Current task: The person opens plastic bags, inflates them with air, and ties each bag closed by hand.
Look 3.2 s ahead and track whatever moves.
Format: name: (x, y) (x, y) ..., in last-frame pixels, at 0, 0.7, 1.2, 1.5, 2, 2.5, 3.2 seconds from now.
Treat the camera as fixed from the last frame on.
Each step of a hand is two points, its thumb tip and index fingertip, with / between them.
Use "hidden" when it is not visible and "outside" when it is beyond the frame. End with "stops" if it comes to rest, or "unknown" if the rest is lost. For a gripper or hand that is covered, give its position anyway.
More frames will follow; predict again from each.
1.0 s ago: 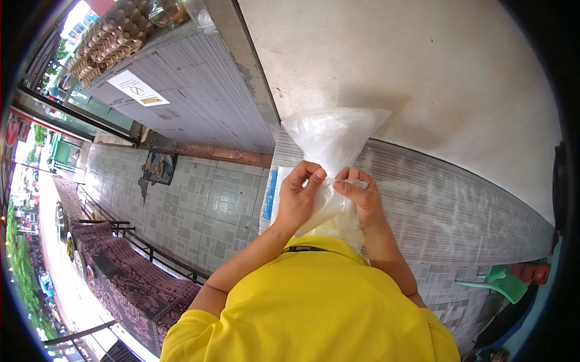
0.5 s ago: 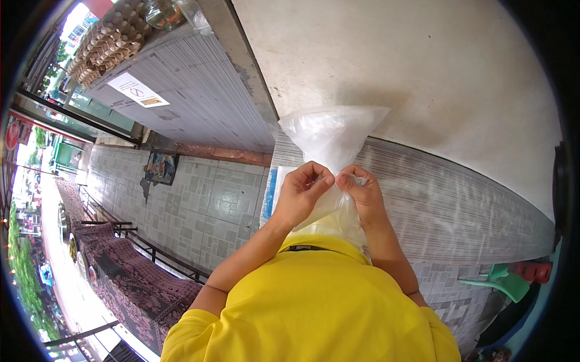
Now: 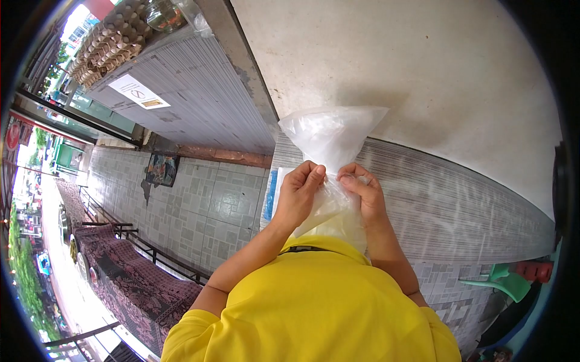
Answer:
clear plastic bag: (332, 208) (334, 207) (336, 208) (331, 214) (349, 201) (343, 130) (333, 141)
left hand: (321, 168)/(324, 180) (331, 173)/(331, 175) (325, 169)/(325, 171) (324, 168)/(321, 170) (282, 154)/(298, 155) (307, 136)/(316, 130) (315, 129)/(318, 126)
right hand: (347, 176)/(342, 178) (345, 168)/(343, 180) (338, 182)/(346, 186) (334, 184)/(335, 190) (402, 165)/(393, 184) (360, 134)/(355, 136) (353, 149)/(352, 147)

